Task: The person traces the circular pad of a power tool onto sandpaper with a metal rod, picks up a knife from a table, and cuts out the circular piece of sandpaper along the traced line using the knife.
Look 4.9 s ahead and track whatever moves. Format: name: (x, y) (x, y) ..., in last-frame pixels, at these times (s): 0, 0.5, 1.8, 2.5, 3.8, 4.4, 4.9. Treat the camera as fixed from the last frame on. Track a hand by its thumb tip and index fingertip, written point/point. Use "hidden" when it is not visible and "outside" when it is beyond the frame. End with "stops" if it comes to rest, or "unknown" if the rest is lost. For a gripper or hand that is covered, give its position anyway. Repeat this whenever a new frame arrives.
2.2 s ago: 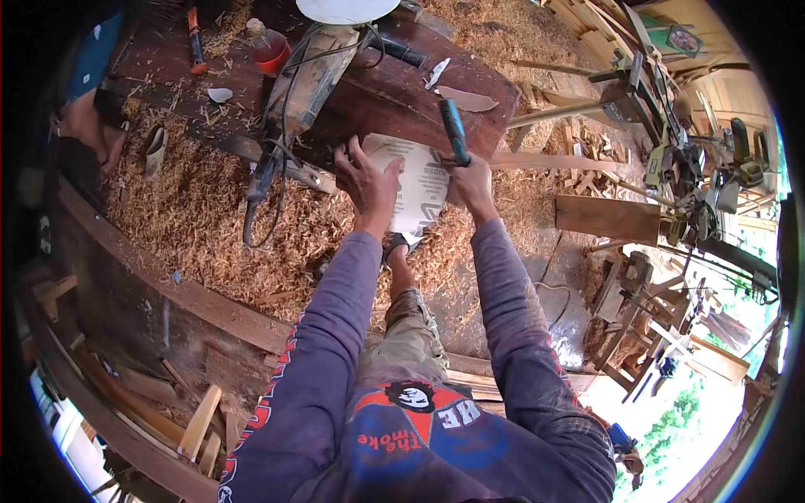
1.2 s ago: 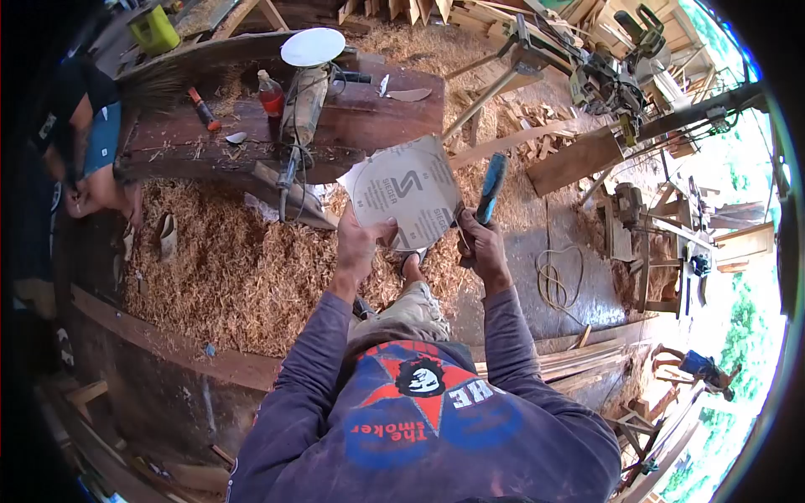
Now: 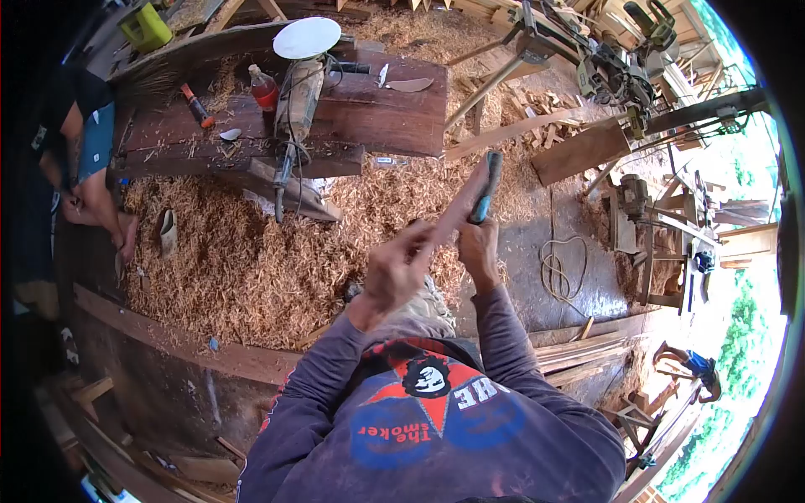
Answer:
printed sandpaper sheet: (455, 211) (395, 193) (410, 130) (393, 126) hidden (391, 131) (390, 131)
knife with blue and black handle: (485, 194) (492, 194) (459, 120) (445, 74) (430, 75) stops
left hand: (430, 244)/(423, 217) (369, 215)/(361, 187) (386, 104)/(382, 106) (399, 101)/(390, 92) unknown
right hand: (454, 215)/(453, 213) (468, 218)/(465, 218) (448, 137)/(449, 141) (420, 77)/(423, 83) (409, 78)/(415, 86) (408, 83)/(416, 89) (410, 85)/(416, 91)

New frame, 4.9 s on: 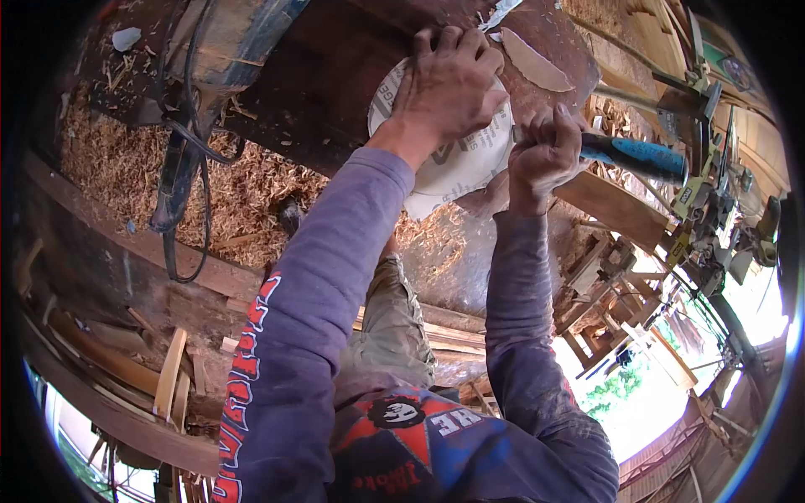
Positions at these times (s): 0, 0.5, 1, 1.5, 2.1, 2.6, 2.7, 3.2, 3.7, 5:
printed sandpaper sheet: (450, 148) (450, 149) (447, 163) (448, 166) (453, 171) (451, 198) (453, 198) (455, 194) (453, 196) (460, 184)
knife with blue and black handle: (609, 151) (605, 170) (602, 171) (598, 182) (597, 197) (588, 198) (586, 207) (584, 219) (578, 230) (578, 234)
left hand: (502, 93)/(492, 62) (504, 104)/(495, 67) (500, 105)/(484, 62) (494, 97)/(482, 61) (492, 101)/(479, 69) (477, 121)/(469, 83) (476, 118)/(467, 82) (489, 130)/(466, 77) (487, 131)/(467, 77) (490, 140)/(475, 92)
right hand: (561, 107)/(559, 130) (565, 129)/(559, 154) (559, 130)/(553, 152) (558, 143)/(553, 167) (559, 159)/(549, 181) (545, 155)/(543, 184) (544, 165)/(543, 189) (548, 172)/(542, 198) (547, 184)/(540, 210) (543, 203)/(536, 220)

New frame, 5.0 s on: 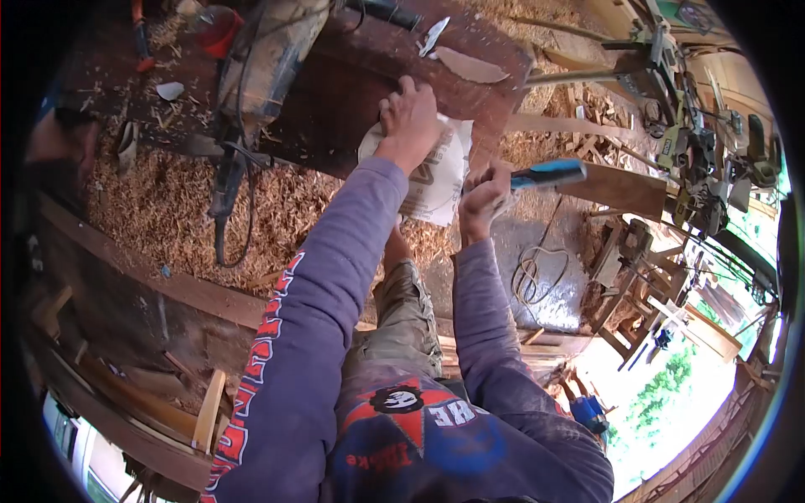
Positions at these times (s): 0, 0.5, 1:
printed sandpaper sheet: (430, 166) (387, 328) (371, 460)
knife with blue and black handle: (531, 179) (502, 289) (465, 435)
left hand: (443, 129)/(423, 98) (402, 288)/(394, 274) (368, 454)/(370, 452)
right hand: (494, 163)/(492, 176) (473, 311)/(476, 283) (419, 437)/(405, 430)

